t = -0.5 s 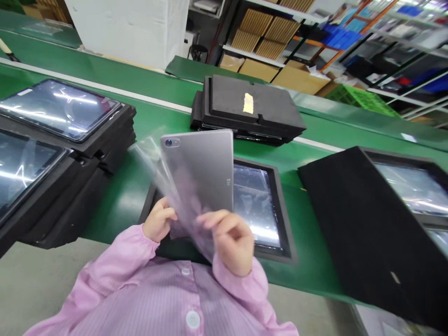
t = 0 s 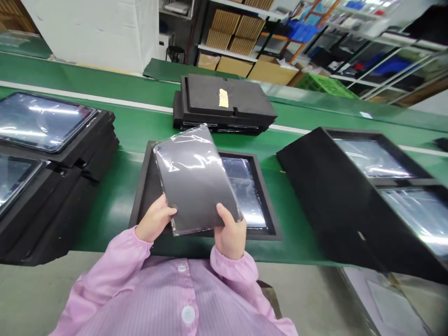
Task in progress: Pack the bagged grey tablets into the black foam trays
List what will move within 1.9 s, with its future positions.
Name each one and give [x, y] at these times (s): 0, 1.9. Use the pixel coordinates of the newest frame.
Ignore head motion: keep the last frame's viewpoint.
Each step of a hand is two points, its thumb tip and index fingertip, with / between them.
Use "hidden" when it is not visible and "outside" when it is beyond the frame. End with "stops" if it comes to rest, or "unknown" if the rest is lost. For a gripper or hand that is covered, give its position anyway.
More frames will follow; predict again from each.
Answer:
bagged grey tablet: [197, 182] [165, 191]
left hand: [178, 210]/[180, 190] [187, 121]/[173, 108]
right hand: [216, 203]/[215, 199] [270, 123]/[264, 126]

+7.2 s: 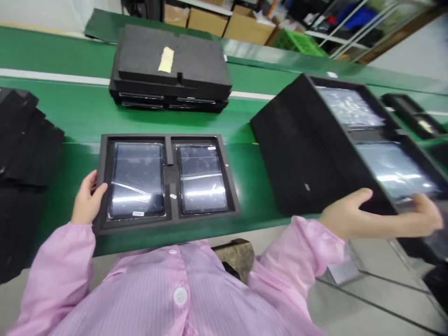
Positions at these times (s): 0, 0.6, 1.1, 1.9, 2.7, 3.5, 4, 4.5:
left hand: [103, 182]/[96, 172] [112, 214]/[97, 197] [115, 212]/[104, 195] [119, 204]/[94, 188] [168, 195]/[168, 176] [185, 207]/[170, 176] stops
right hand: [348, 187]/[381, 177] [157, 143]/[158, 146] [94, 286]/[96, 286] [207, 138]/[205, 136] [217, 149]/[208, 148] [212, 148]/[211, 148] [198, 175]/[195, 178] [241, 165]/[225, 160]

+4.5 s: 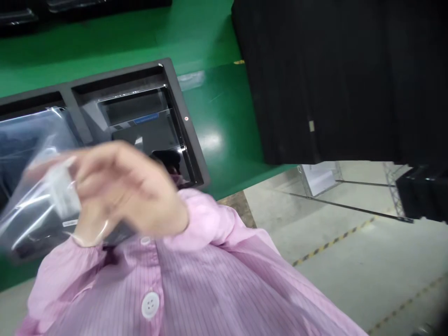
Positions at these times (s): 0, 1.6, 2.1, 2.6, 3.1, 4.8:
bagged grey tablet: [143, 140] [93, 164] [92, 165] [91, 166] [89, 166] [58, 154]
left hand: [135, 194]/[97, 162] [49, 176]/[49, 172] unknown
right hand: [116, 149]/[80, 143] outside outside outside outside outside

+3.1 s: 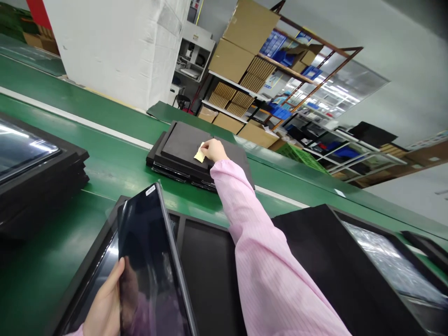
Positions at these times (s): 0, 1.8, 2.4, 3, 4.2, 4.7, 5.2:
bagged grey tablet: [152, 263] [154, 248] [155, 245] [153, 241] hidden [154, 239] [154, 245]
left hand: [127, 260]/[128, 253] [128, 254]/[123, 257] stops
right hand: [204, 150]/[201, 150] [202, 299]/[199, 308] [206, 308]/[212, 324] [217, 308]/[223, 323] [208, 287]/[206, 295] [201, 300]/[197, 307] [198, 295]/[194, 304]

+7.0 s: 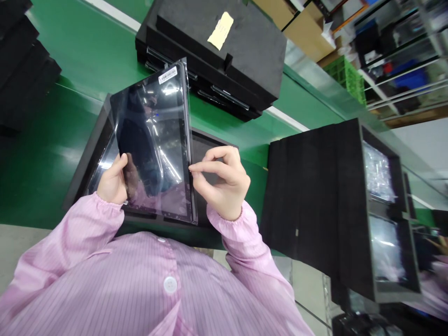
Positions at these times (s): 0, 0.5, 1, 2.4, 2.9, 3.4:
bagged grey tablet: [154, 145] [153, 146] [152, 147] [263, 43] stops
bagged grey tablet: [104, 163] [104, 163] [104, 163] [104, 163] [104, 163] [134, 164]
right hand: [195, 167]/[188, 172] [195, 168]/[187, 172] [192, 171]/[194, 162] [286, 58]/[284, 61] [282, 67]/[297, 63] [156, 136]/[168, 131]

